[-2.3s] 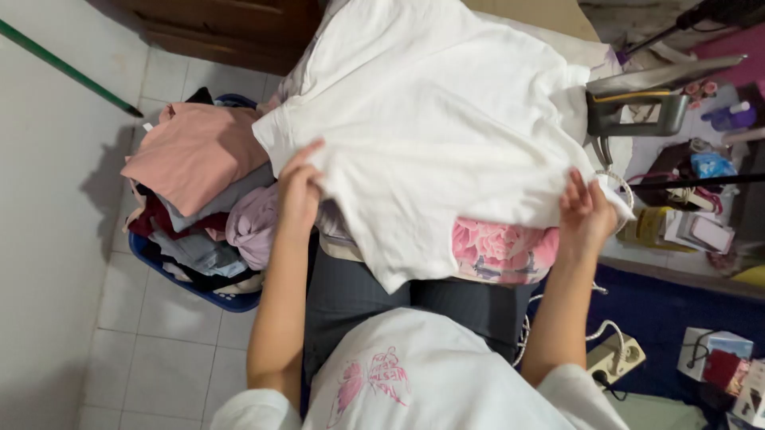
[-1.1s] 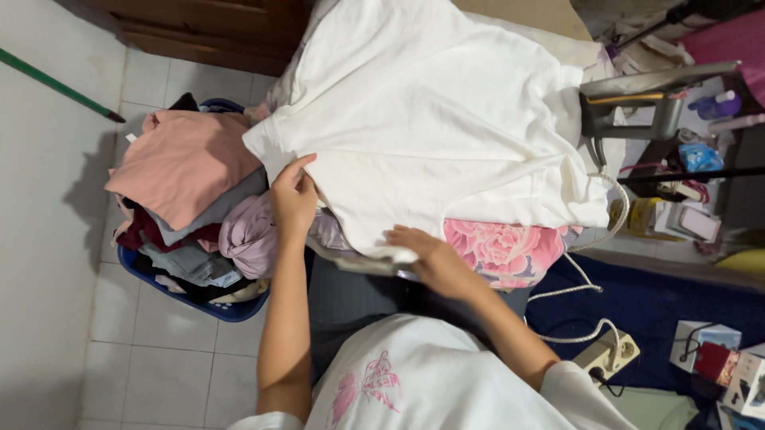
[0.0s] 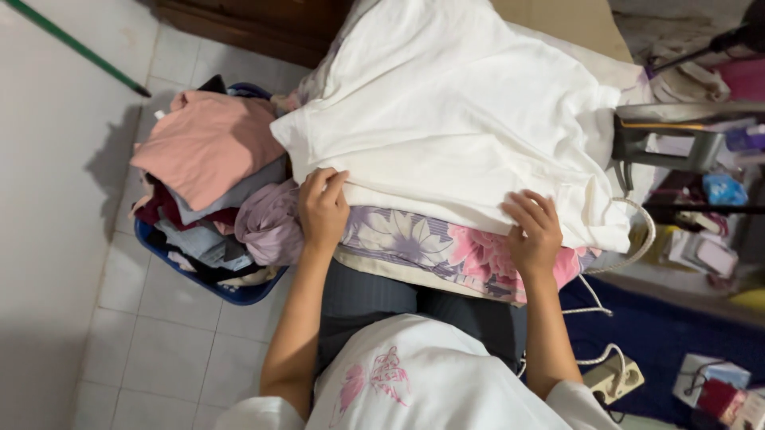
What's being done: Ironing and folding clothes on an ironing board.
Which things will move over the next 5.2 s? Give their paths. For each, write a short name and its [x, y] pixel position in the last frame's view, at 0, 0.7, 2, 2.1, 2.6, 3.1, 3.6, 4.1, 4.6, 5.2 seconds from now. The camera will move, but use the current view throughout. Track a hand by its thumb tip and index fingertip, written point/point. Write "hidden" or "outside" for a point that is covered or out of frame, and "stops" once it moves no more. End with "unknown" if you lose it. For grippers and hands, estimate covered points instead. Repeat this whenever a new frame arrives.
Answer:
white shirt: [448, 125] [443, 124] [457, 119] [452, 119] [447, 139] [462, 140] [455, 137] [454, 142] [453, 145] [443, 151]
left hand: [336, 182]/[341, 171] [305, 198]/[298, 189] [314, 186]/[311, 176] [320, 182]/[316, 174] [264, 192]/[260, 185] [435, 214]/[430, 178] [481, 215]/[487, 188] [490, 217]/[497, 187] [501, 220]/[507, 188] [406, 128]/[401, 99]
right hand: [522, 224]/[506, 205] [501, 226]/[493, 195] [513, 227]/[516, 186] [520, 227]/[523, 183] [495, 272]/[487, 225] [590, 245]/[604, 223] [580, 249]/[592, 260] [580, 202]/[596, 200] [580, 200]/[589, 205] [543, 174]/[560, 150]

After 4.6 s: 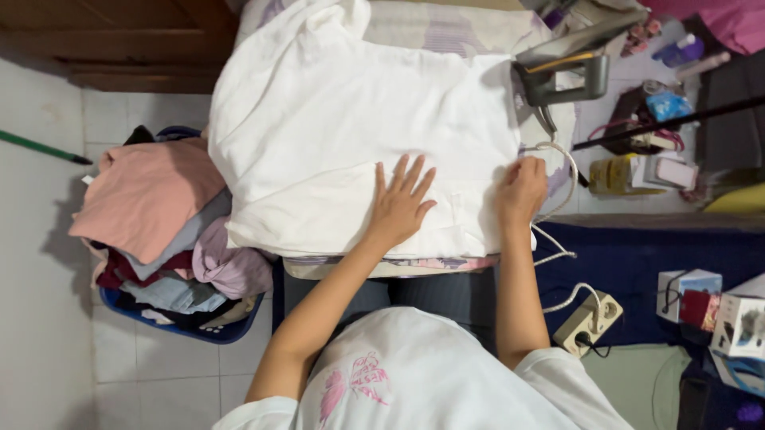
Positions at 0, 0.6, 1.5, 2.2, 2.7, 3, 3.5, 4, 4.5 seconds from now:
white shirt: [371, 141] [360, 149] [352, 164] [354, 208] [333, 224] [336, 221] [359, 209] [373, 210] [369, 212]
left hand: [434, 202]/[432, 169] [317, 136]/[304, 109] [217, 70]/[219, 76] [210, 223]/[214, 223] [214, 198]/[216, 199] [222, 206]/[222, 200] [249, 186]/[239, 187] [397, 220]/[386, 191] [443, 227]/[438, 199]
right hand: [505, 163]/[514, 166] [462, 147]/[470, 121] [474, 113]/[476, 101] [510, 222]/[507, 208] [294, 185]/[304, 171] [304, 196]/[321, 176] [345, 183]/[353, 179] [488, 209]/[532, 200] [495, 205]/[492, 192]

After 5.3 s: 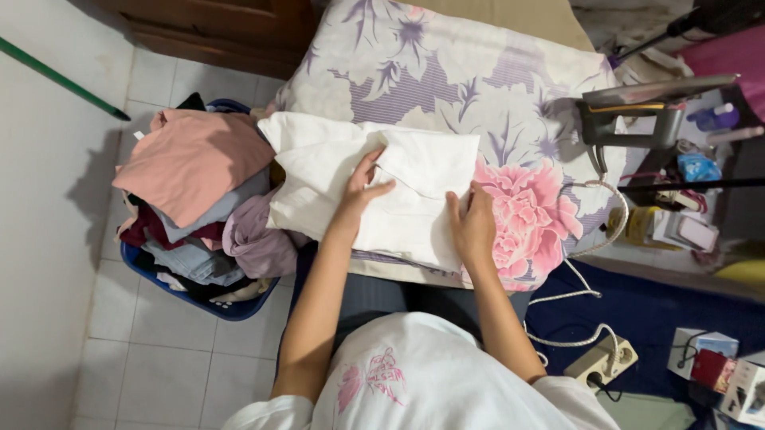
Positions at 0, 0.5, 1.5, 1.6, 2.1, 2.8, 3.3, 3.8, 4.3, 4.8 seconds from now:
white shirt: [382, 189] [378, 189] [417, 205] [417, 206] [417, 207] [423, 206] [423, 206] [422, 207] [418, 206] [431, 205]
left hand: [397, 185]/[388, 150] [420, 179]/[411, 146] [351, 147]/[356, 119] [347, 155]/[359, 128] [326, 140]/[337, 138] [350, 241]/[324, 235] [336, 245]/[330, 235] [326, 244]/[323, 243] [316, 241]/[316, 238] [349, 168]/[339, 144]
right hand: [452, 194]/[475, 182] [452, 191]/[455, 192] [480, 170]/[487, 150] [465, 157]/[472, 138] [441, 175]/[441, 164] [358, 251]/[361, 236] [355, 253]/[351, 246] [352, 253]/[354, 247] [352, 256]/[353, 250] [367, 192]/[368, 173]

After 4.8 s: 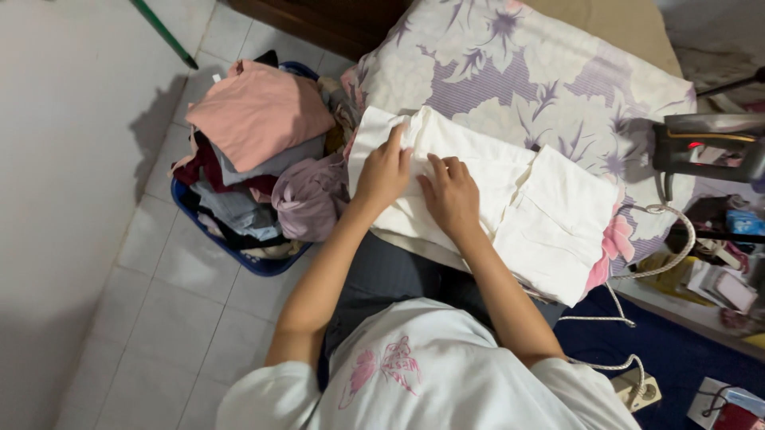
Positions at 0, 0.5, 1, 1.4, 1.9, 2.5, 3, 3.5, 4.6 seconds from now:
white shirt: [484, 203] [487, 201] [474, 194] [470, 200] [465, 205] [438, 192] [441, 183] [433, 184] [511, 175]
left hand: [410, 150]/[405, 124] [401, 117]/[404, 117] [529, 204]/[538, 172] [550, 226]/[553, 189] [487, 203]/[513, 205] [446, 203]/[469, 193] [452, 244]/[476, 255] [494, 174]/[505, 150] [432, 217]/[444, 214]
right hand: [422, 177]/[429, 158] [429, 189]/[427, 172] [586, 217]/[616, 214] [598, 235]/[606, 233] [511, 203]/[535, 176] [472, 195]/[489, 166] [506, 193]/[530, 185] [476, 222]/[476, 219] [529, 253]/[526, 236]

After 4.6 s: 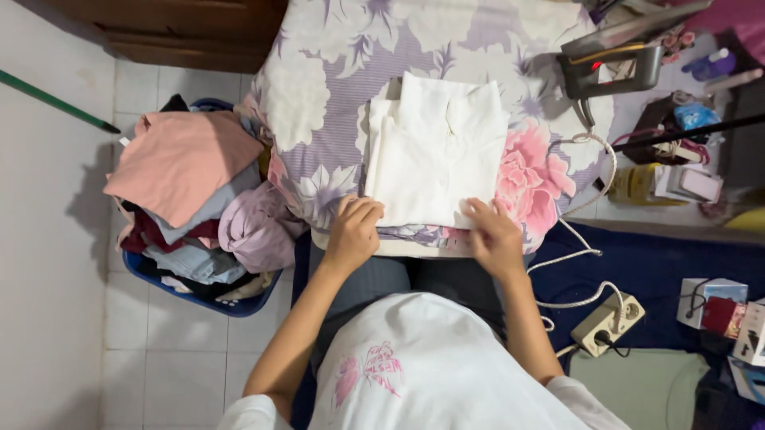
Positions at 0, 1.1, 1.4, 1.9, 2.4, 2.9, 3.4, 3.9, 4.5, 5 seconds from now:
white shirt: [434, 155] [431, 166] [430, 170] [431, 165] [431, 166] [485, 185] [636, 381] [638, 421] [641, 417] [639, 403]
left hand: [372, 220]/[382, 214] [447, 106]/[445, 84] [449, 111]/[448, 106] [447, 140]/[444, 109] [396, 144]/[363, 129] [469, 163]/[463, 156] [637, 339]/[662, 329] [667, 397]/[688, 382] outside/[685, 420] [663, 360]/[706, 340]
right hand: [478, 224]/[468, 210] [452, 124]/[460, 117] [479, 126]/[476, 127] [455, 138]/[468, 107] [474, 150]/[506, 142] [557, 188]/[559, 177] outside outside outside [677, 359]/[731, 370]

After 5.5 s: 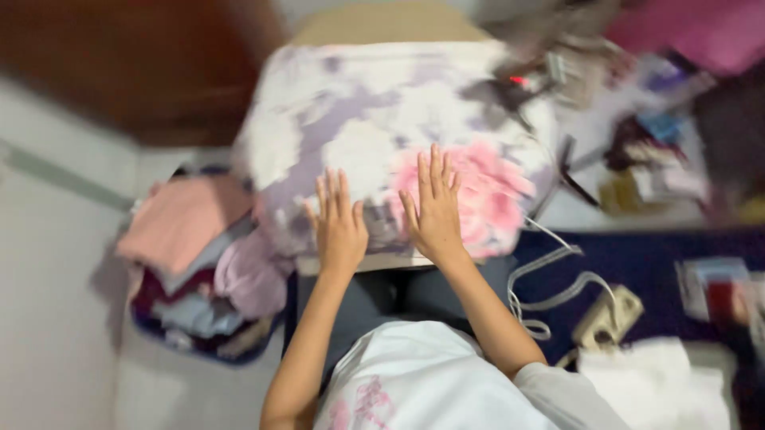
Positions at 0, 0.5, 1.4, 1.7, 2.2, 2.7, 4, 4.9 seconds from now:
peach-pink garment: [179, 221] [179, 221] [179, 221] [161, 206] [190, 211] [279, 166] [419, 144] [398, 102]
left hand: [358, 203]/[338, 171] [239, 250]/[202, 238] [168, 254]/[150, 258] [161, 237]/[159, 240] [175, 208]/[153, 198] [205, 210]/[193, 187] [416, 99]/[435, 54] [335, 1]/outside
right hand: [402, 193]/[423, 153] [263, 228]/[257, 192] [191, 254]/[169, 228] [188, 251]/[167, 223] [200, 197]/[193, 185] [273, 135]/[268, 119] [452, 80]/[456, 52] [460, 41]/[468, 9]

